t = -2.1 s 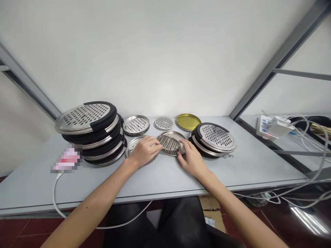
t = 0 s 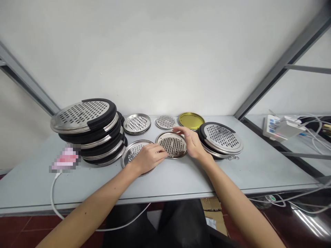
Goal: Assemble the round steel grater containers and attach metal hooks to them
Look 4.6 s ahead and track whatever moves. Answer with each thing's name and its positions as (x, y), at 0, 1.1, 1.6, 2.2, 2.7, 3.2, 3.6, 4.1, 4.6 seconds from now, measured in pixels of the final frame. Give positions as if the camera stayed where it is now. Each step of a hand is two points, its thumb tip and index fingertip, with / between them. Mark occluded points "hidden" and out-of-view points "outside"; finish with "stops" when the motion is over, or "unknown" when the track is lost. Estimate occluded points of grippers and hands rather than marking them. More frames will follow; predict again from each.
right hand: (185, 131)/(173, 129) (173, 144)/(171, 135) (179, 137)/(179, 128) (178, 153)/(181, 138) (180, 152)/(181, 140) (179, 152)/(183, 139) (179, 153)/(181, 141) stops

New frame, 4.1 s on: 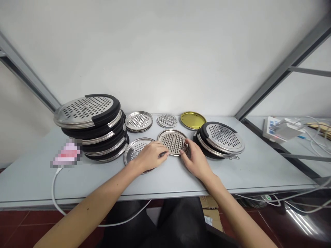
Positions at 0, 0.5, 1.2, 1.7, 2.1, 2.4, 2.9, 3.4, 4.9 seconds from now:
right hand: (181, 151)/(184, 139) (181, 152)/(182, 140) (179, 153)/(182, 139) (183, 150)/(183, 140) (184, 150)/(182, 142) (185, 150)/(183, 145) (187, 149)/(185, 149) (187, 146)/(184, 147) (185, 146)/(184, 147)

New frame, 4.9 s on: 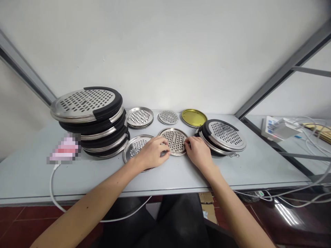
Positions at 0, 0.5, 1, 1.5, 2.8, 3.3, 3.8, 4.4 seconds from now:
perforated steel grater lid: (141, 152) (141, 152) (141, 152) (141, 152) (142, 154) (140, 158) (138, 161) (139, 161)
left hand: (170, 153)/(171, 154) (169, 153)/(170, 154) (168, 150)/(170, 151) (167, 150)/(169, 150) (164, 145)/(165, 145) (167, 149)/(168, 150) (163, 148)/(163, 136) (168, 157)/(164, 136)
right hand: (187, 143)/(185, 144) (187, 143)/(184, 144) (185, 144)/(180, 137) (185, 146)/(179, 141) (181, 153)/(179, 151) (184, 146)/(185, 137) (185, 138)/(177, 129) (179, 133)/(171, 129)

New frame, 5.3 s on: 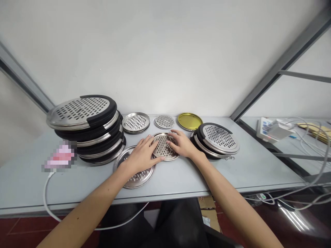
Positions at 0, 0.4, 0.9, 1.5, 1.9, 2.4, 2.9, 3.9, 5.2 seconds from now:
left hand: (164, 158)/(160, 142) (164, 158)/(159, 140) (165, 159)/(160, 141) (165, 158)/(159, 140) (165, 158)/(159, 139) (164, 159)/(157, 133) (164, 158)/(157, 134) (161, 148)/(160, 137) (160, 150)/(157, 136)
right hand: (167, 142)/(167, 134) (166, 143)/(166, 135) (166, 143)/(166, 135) (166, 142)/(165, 136) (166, 142)/(165, 136) (166, 142)/(165, 136) (168, 140)/(166, 136) (172, 134)/(168, 135) (170, 138)/(168, 133)

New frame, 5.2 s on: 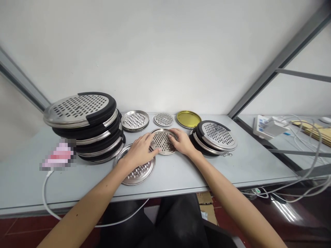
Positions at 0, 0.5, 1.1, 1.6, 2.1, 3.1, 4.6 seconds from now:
round steel base tray: (163, 141) (164, 141) (171, 140) (171, 140) (171, 140) (171, 140) hidden
perforated steel grater lid: (134, 163) (134, 164) (135, 165) (136, 166) (157, 152) (164, 131) (164, 141)
left hand: (159, 148)/(157, 134) (150, 139)/(147, 142) (152, 138)/(150, 140) (151, 137)/(150, 128) (150, 132)/(149, 129) (157, 141)/(165, 133) (162, 155)/(168, 150)
right hand: (169, 135)/(167, 131) (169, 135)/(167, 132) (161, 147)/(155, 141) (156, 156)/(152, 136) (167, 136)/(169, 124) (181, 127)/(175, 119) (173, 132)/(172, 132)

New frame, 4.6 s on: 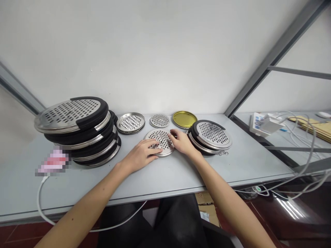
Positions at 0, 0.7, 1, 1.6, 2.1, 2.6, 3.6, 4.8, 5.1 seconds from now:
round steel base tray: hidden hidden hidden hidden hidden hidden (158, 137) (154, 130) (157, 129)
perforated steel grater lid: (159, 143) (158, 143) (158, 143) (157, 142) (157, 143) (157, 143) (158, 132) (154, 121) (157, 120)
left hand: (157, 156)/(163, 152) (153, 157)/(158, 144) (154, 158)/(152, 136) (155, 156)/(154, 137) unknown

